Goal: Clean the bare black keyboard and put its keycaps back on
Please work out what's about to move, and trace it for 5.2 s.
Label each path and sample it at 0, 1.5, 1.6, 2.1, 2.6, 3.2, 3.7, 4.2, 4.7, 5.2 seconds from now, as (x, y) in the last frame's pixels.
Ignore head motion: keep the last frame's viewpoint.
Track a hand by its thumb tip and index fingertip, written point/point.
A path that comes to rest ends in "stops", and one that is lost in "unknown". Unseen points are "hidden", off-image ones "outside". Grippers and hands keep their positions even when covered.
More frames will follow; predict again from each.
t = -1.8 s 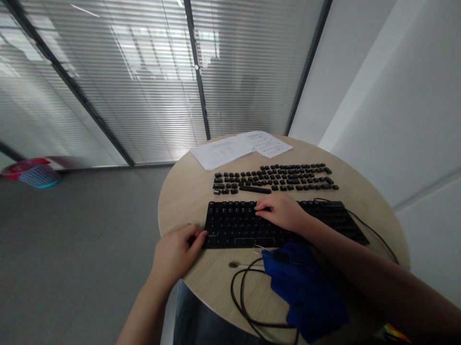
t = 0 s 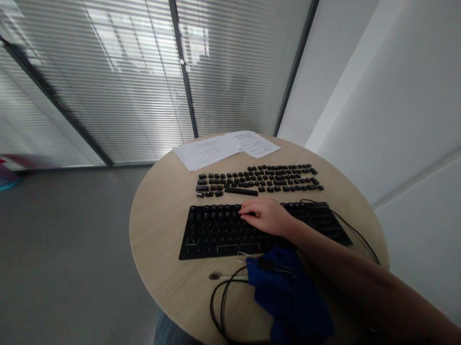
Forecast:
small black keycap: (250, 169) (250, 169) (250, 169) (250, 169) (250, 169) (250, 169) (250, 169) (249, 168) (248, 166) (248, 211)
right hand: (243, 216)/(238, 217) (247, 215)/(242, 211) (247, 216)/(241, 212) (248, 217)/(240, 219) (246, 217)/(240, 219) (267, 189)/(263, 189) (269, 169)/(265, 168) (251, 169)/(248, 169) (249, 169)/(245, 167) (252, 215)/(244, 212)

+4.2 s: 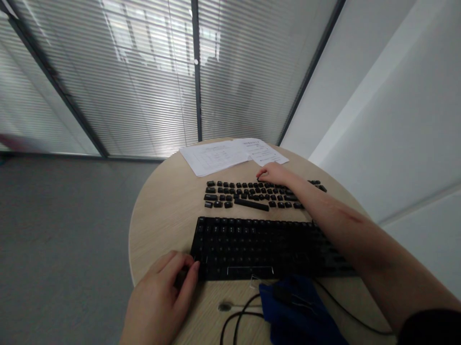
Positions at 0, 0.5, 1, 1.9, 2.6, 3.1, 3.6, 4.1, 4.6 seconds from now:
small black keycap: (259, 178) (263, 178) (262, 227) stops
small black keycap: (265, 180) (265, 180) (265, 180) (265, 180) (265, 180) (265, 180) (264, 179) (272, 226) (269, 228)
right hand: (261, 179)/(257, 178) (264, 181)/(259, 178) (266, 232)/(258, 228) (263, 234)/(258, 236) (267, 236)/(260, 238) (274, 178)/(270, 179) (267, 178)/(262, 178) (274, 233)/(272, 231) (270, 234)/(269, 234)

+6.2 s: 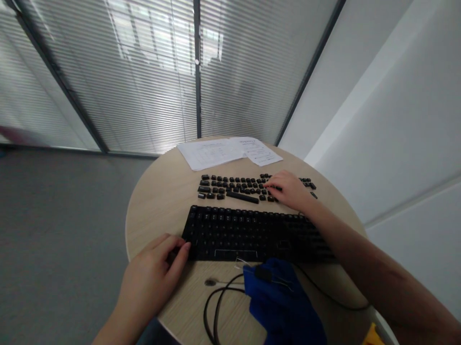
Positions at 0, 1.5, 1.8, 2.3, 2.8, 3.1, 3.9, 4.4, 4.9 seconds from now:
small black keycap: (262, 175) (266, 216) (263, 219) stops
right hand: (267, 189)/(262, 190) (268, 222)/(265, 222) (266, 222)/(262, 224) (266, 222)/(263, 227) (292, 203)/(286, 201) (281, 211)/(276, 211) (266, 222)/(263, 220) (263, 223)/(260, 222) (264, 225)/(263, 221)

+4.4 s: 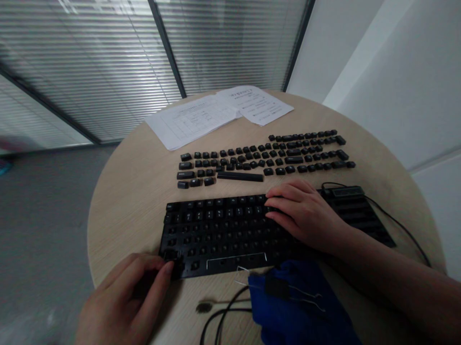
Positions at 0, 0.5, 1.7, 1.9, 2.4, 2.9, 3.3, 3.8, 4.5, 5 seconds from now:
left hand: (168, 271)/(164, 272) (167, 273)/(162, 272) (172, 271)/(164, 272) (173, 271)/(166, 271) (174, 267)/(166, 271) (202, 278)/(209, 269) (261, 286)/(266, 245) (266, 293)/(266, 245) (265, 296)/(266, 245) (259, 292)/(265, 246)
right hand: (270, 211)/(265, 209) (271, 215)/(269, 208) (267, 211)/(264, 208) (267, 211)/(265, 208) (268, 211)/(264, 210) (269, 214)/(268, 212) (269, 213)/(272, 211) (271, 215)/(278, 214) stops

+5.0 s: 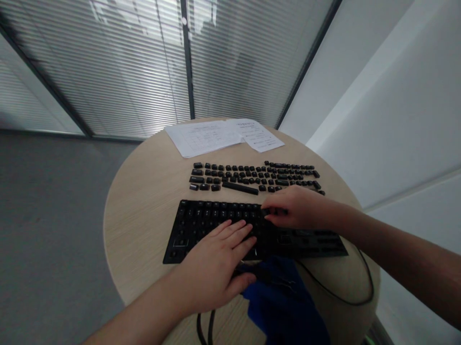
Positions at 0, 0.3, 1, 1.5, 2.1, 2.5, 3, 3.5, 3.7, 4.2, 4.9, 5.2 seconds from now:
left hand: (249, 279)/(257, 244) (248, 234)/(254, 229) (267, 224)/(259, 219) (258, 222)/(261, 222) (211, 252)/(219, 247) (211, 250)/(217, 247) stops
right hand: (270, 218)/(268, 218) (272, 221)/(261, 214) (270, 223)/(268, 219) (264, 222)/(257, 210) (265, 217)/(262, 215) (264, 218)/(260, 215) (264, 219)/(261, 215) (263, 219)/(261, 217) (262, 219)/(260, 220) (290, 194)/(284, 193) (270, 161)/(266, 159) (268, 163)/(262, 162)

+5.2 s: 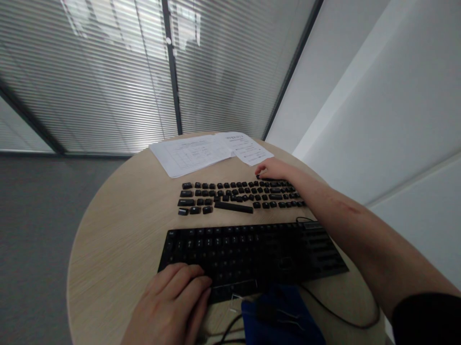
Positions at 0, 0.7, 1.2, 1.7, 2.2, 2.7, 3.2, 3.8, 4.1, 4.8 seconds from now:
small black keycap: (258, 176) (291, 187) (270, 235) (267, 236) stops
small black keycap: (266, 179) (266, 179) (266, 179) (266, 179) (266, 179) (266, 179) (266, 179) (265, 178) (281, 230) (274, 235)
right hand: (261, 177)/(255, 176) (292, 191)/(288, 187) (273, 239)/(270, 237) (270, 241)/(267, 243) (268, 240)/(269, 246) (301, 208)/(294, 208) (277, 179)/(273, 178) (267, 181)/(264, 180) (284, 234)/(283, 236) (275, 239)/(273, 241)

